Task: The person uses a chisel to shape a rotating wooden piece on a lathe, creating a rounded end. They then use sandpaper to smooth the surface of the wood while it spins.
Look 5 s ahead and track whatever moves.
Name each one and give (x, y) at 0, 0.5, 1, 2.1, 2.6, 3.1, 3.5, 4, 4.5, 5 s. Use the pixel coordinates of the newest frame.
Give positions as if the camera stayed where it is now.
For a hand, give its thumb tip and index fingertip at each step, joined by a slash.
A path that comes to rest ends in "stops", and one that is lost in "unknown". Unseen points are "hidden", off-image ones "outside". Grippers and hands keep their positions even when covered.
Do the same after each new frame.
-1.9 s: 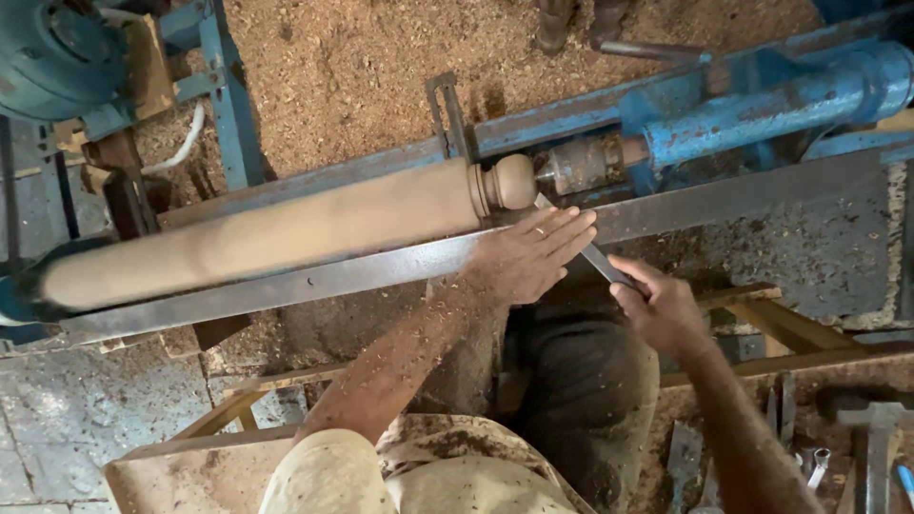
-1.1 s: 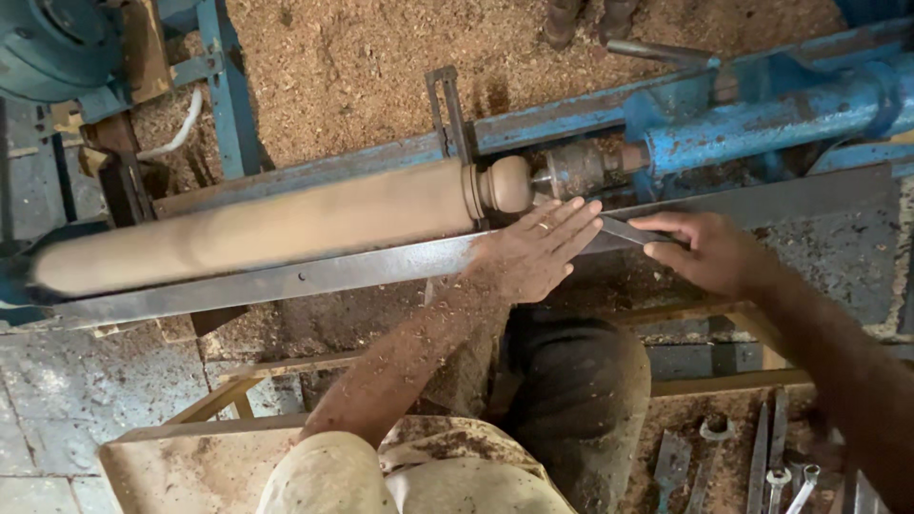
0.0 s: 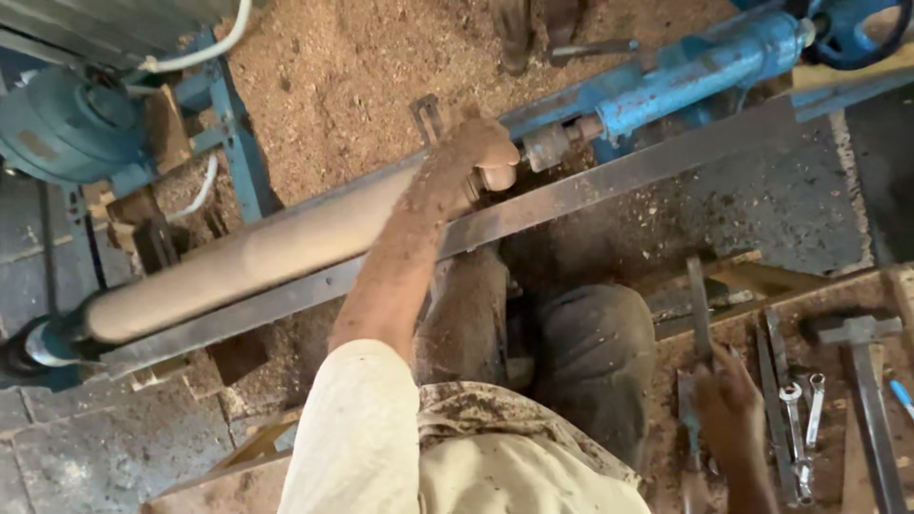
dark flat steel chisel: (701, 326) (695, 390) hidden hidden hidden hidden hidden hidden (629, 411) (629, 411)
flat steel chisel with bright tip: hidden hidden (550, 298) (495, 294) (492, 296) (492, 296) (493, 294) (493, 295) (492, 295) (505, 290)
left hand: (485, 171)/(479, 160) (510, 147)/(509, 130) (515, 283)/(544, 258) (496, 265)/(505, 239) (496, 269)/(509, 241) (499, 269)/(511, 240) (500, 268)/(512, 239) (498, 270)/(515, 241) (499, 269)/(514, 242) (507, 260)/(515, 239)
right hand: (702, 378)/(704, 355) (691, 426)/(700, 404) (554, 311)/(538, 304) (485, 309)/(500, 280) (481, 311)/(497, 280) (479, 311)/(497, 280) (478, 309)/(497, 277) (478, 306)/(497, 278) (482, 306)/(497, 281) (499, 302)/(507, 277)

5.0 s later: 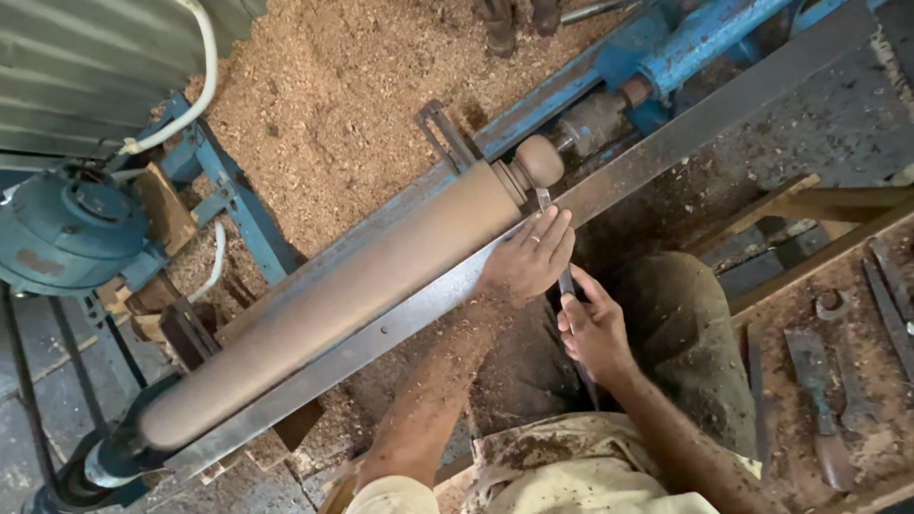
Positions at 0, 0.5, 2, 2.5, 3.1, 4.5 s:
flat steel chisel with bright tip: (566, 286) (589, 276) (631, 247) (640, 239) (650, 226) (634, 238)
left hand: (563, 253)/(567, 228) (566, 255)/(574, 224) (576, 250)/(603, 207) (580, 244)/(605, 203) (593, 237)/(621, 195) (617, 219)/(604, 195)
right hand: (564, 300)/(564, 270) (587, 296)/(584, 264) (644, 266)/(625, 235) (651, 250)/(630, 220) (664, 247)/(643, 213) (640, 247)/(626, 216)

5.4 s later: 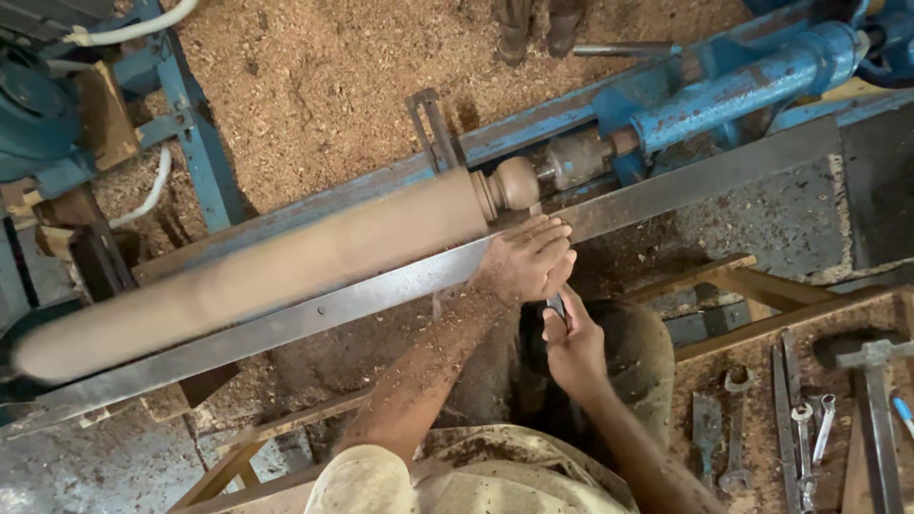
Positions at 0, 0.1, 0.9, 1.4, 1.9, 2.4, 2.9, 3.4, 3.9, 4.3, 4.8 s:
dark flat steel chisel: hidden hidden hidden hidden hidden (649, 447) (649, 447) (643, 469) (647, 464) (686, 450) hidden
flat steel chisel with bright tip: (556, 303) (552, 304) (520, 312) (516, 310) (575, 303) (661, 453) (680, 501) (657, 480) (666, 478) (707, 477) hidden
left hand: (571, 253)/(565, 238) (570, 256)/(565, 240) (533, 284)/(537, 257) (527, 282)/(532, 254) (545, 353)/(551, 315) (597, 488)/(598, 448) (620, 483)/(625, 473) (619, 489)/(625, 474) (594, 468)/(593, 454) (587, 467)/(588, 448) (598, 491)/(595, 473)
right hand: (548, 311)/(554, 283) (543, 312)/(548, 285) (512, 324)/(513, 294) (506, 318)/(509, 288) (577, 343)/(589, 303) (658, 500)/(680, 481) outside outside (658, 485)/(681, 477) (654, 504)/(687, 506) outside

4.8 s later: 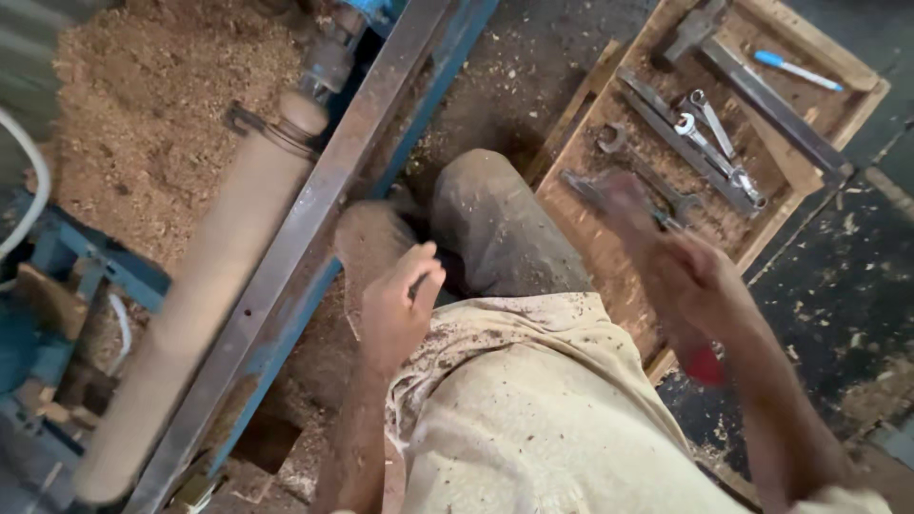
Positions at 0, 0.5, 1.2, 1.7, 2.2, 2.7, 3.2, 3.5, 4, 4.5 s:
red sandpaper strip: (660, 278) (349, 184) (325, 88) (320, 120) (305, 127) (311, 134) (300, 131) (282, 123) (247, 106) (276, 117)
left hand: (441, 267)/(437, 257) (376, 152)/(381, 136) (319, 110)/(318, 93) (315, 107)/(315, 100) (319, 95)/(315, 92) (319, 102)/(317, 96) (318, 110)/(315, 99) (317, 80)/(320, 81) (306, 100)/(305, 96) (314, 98)/(315, 93)
right hand: (660, 262)/(648, 253) (425, 186)/(414, 180) (333, 112)/(354, 129) (335, 127)/(350, 131) (337, 126)/(331, 121) (341, 131)/(340, 130) (335, 125)/(334, 124) (334, 117)/(350, 131) (332, 125)/(337, 121) (337, 116)/(335, 106)

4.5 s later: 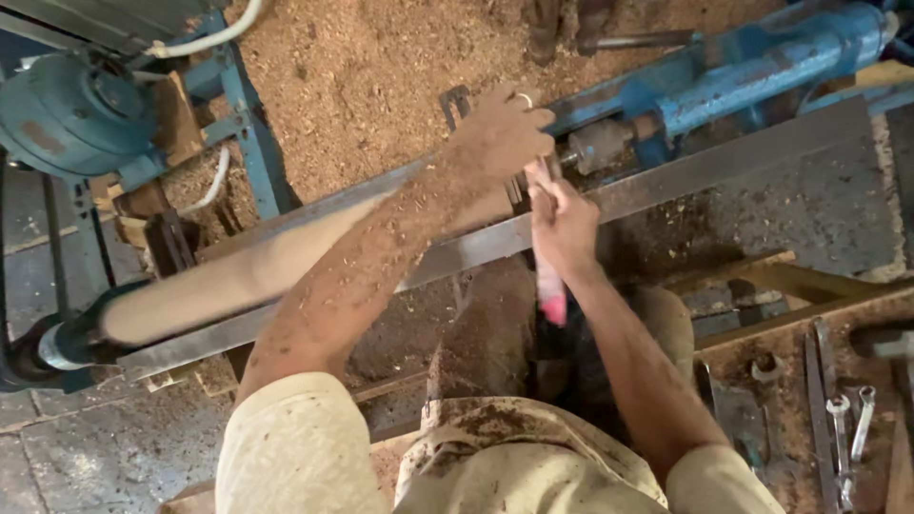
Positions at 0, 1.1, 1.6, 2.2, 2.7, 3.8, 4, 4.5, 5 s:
red sandpaper strip: (546, 246) (548, 264) (546, 270) (531, 251) (520, 252) (532, 187) (532, 186) (561, 243) (546, 241)
left hand: (532, 166)/(536, 161) (512, 182)/(517, 178) (523, 176)/(524, 167) (531, 149)/(527, 142) (523, 149)/(529, 135) (532, 173)/(524, 136) (531, 172)/(522, 137) (541, 163)/(556, 134) (537, 158)/(549, 144)
right hand: (537, 191)/(540, 178) (535, 198)/(531, 192) (528, 197)/(529, 203) (530, 181)/(539, 187) (527, 175)/(535, 180) (528, 217)/(535, 182) (528, 214)/(533, 183) (553, 183)/(561, 191) (540, 184)/(557, 196)

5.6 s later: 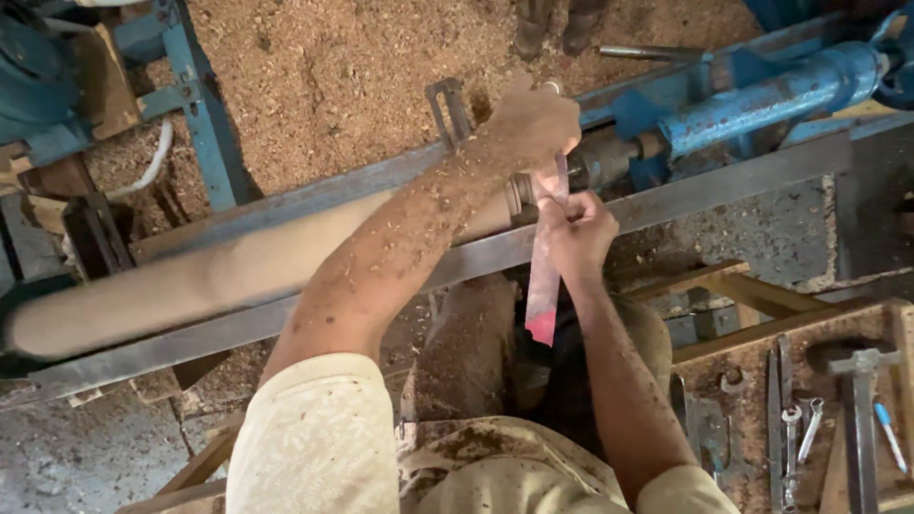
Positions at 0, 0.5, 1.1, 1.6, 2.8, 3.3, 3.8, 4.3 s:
red sandpaper strip: (544, 257) (545, 261) (557, 186) (564, 198) (565, 196) (558, 188) stops
left hand: (545, 168)/(556, 157) (542, 180)/(556, 154) (543, 174)/(537, 166) (557, 178)/(554, 155) (563, 174)/(560, 145) (555, 173)/(543, 161) (563, 164)/(555, 137) (557, 167)/(555, 136)
right hand: (547, 200)/(563, 217) (547, 199)/(561, 218) (552, 199)/(556, 179) (551, 225)/(578, 185) (559, 228)/(578, 194) (567, 206)/(577, 182) (560, 220)/(582, 182) (560, 218)/(579, 183)

